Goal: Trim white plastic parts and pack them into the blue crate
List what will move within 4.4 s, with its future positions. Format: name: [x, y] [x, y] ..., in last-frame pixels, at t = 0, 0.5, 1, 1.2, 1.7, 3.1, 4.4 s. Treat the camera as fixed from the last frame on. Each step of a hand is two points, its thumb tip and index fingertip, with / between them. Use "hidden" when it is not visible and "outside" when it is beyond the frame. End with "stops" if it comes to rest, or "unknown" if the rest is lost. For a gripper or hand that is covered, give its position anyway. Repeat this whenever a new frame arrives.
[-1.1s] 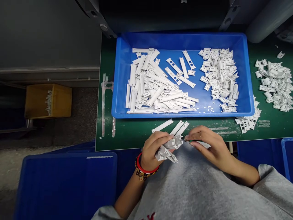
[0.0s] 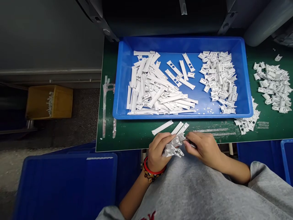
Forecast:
bunch of white plastic parts: [173, 148] [174, 150] [164, 136] [155, 136] [163, 138] [167, 148] [173, 150]
green-handled trimming knife: [192, 143] [206, 131] [197, 131] [202, 126] [193, 133] [194, 141] [197, 143]
long white plastic strip: hidden [181, 142] [178, 140] [185, 133] [187, 130] stops
left hand: [177, 145]/[176, 136] [183, 149]/[181, 140] [175, 137]/[174, 137] [164, 130]/[164, 130] [172, 139]/[173, 135] [175, 154]/[174, 152] [181, 153]/[181, 143]
right hand: [185, 141]/[188, 147] [190, 135]/[182, 128] [185, 133]/[187, 134] [193, 127]/[194, 130] [190, 135]/[189, 135] [190, 144]/[187, 144] [196, 147]/[191, 145]

